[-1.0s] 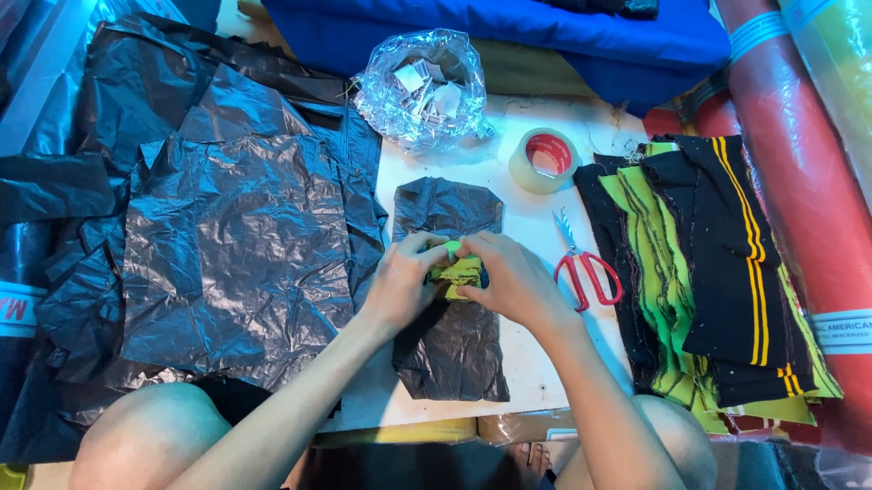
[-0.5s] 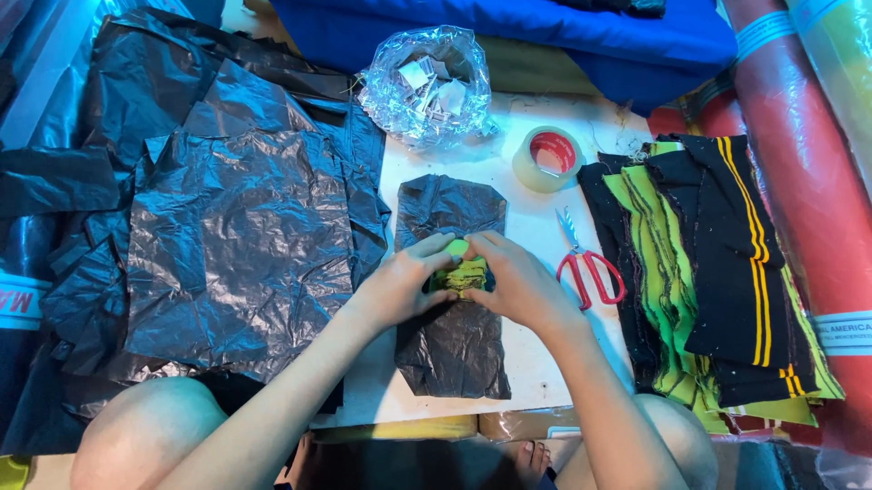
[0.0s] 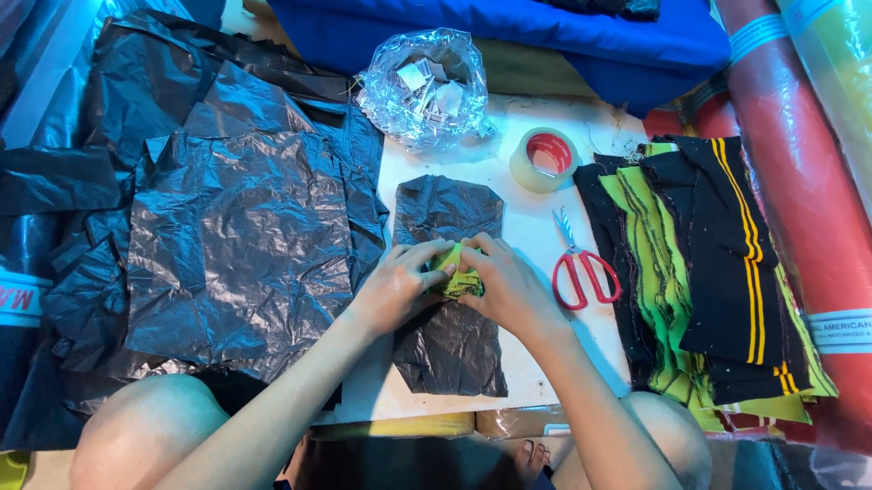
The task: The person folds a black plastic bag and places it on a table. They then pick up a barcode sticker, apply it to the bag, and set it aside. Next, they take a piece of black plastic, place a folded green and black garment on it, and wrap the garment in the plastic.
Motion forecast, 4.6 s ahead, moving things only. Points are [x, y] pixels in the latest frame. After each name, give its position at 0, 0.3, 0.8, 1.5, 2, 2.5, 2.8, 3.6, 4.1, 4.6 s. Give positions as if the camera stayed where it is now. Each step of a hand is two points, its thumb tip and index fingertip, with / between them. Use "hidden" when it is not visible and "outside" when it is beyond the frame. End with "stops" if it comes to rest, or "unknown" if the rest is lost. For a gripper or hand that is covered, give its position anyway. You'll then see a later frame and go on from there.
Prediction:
left hand: [439, 298]/[443, 277] [444, 294]/[442, 282] [444, 287]/[458, 271] [446, 296]/[460, 281] [441, 300]/[459, 281] [447, 250]/[446, 200] [454, 283]/[462, 236] [460, 297]/[462, 252] [456, 295]/[468, 257] [456, 296]/[468, 259]
right hand: [463, 297]/[464, 273] [460, 298]/[463, 281] [494, 257]/[497, 253] [488, 274]/[496, 266] [483, 266]/[498, 255] [468, 257]/[467, 226] [467, 244]/[486, 225] [491, 254]/[516, 257] [488, 263]/[494, 269] [489, 264]/[479, 268]

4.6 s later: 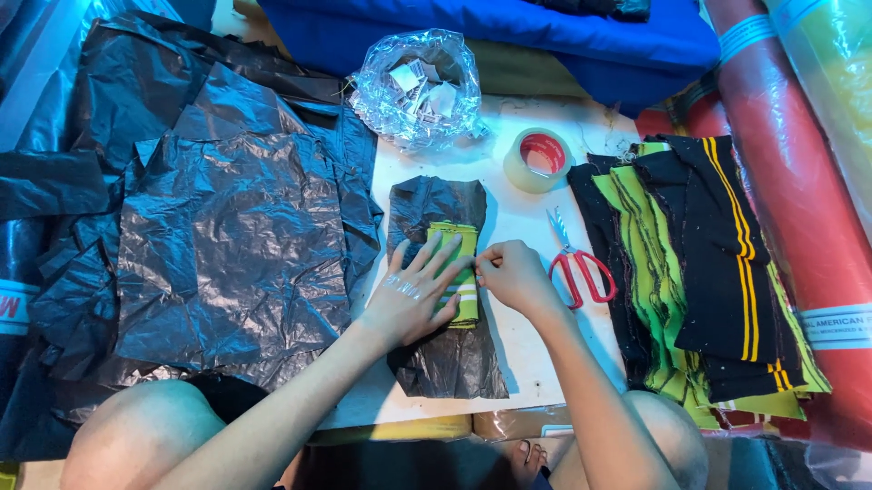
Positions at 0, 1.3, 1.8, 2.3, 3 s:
left hand: [454, 296]/[466, 259] [451, 294]/[460, 260] [450, 296]/[459, 261] [449, 292]/[462, 267] [425, 257]/[410, 231]
right hand: [488, 264]/[477, 268] [497, 276]/[501, 284] [473, 273]/[476, 277] [487, 277]/[471, 271] [472, 293]/[471, 265]

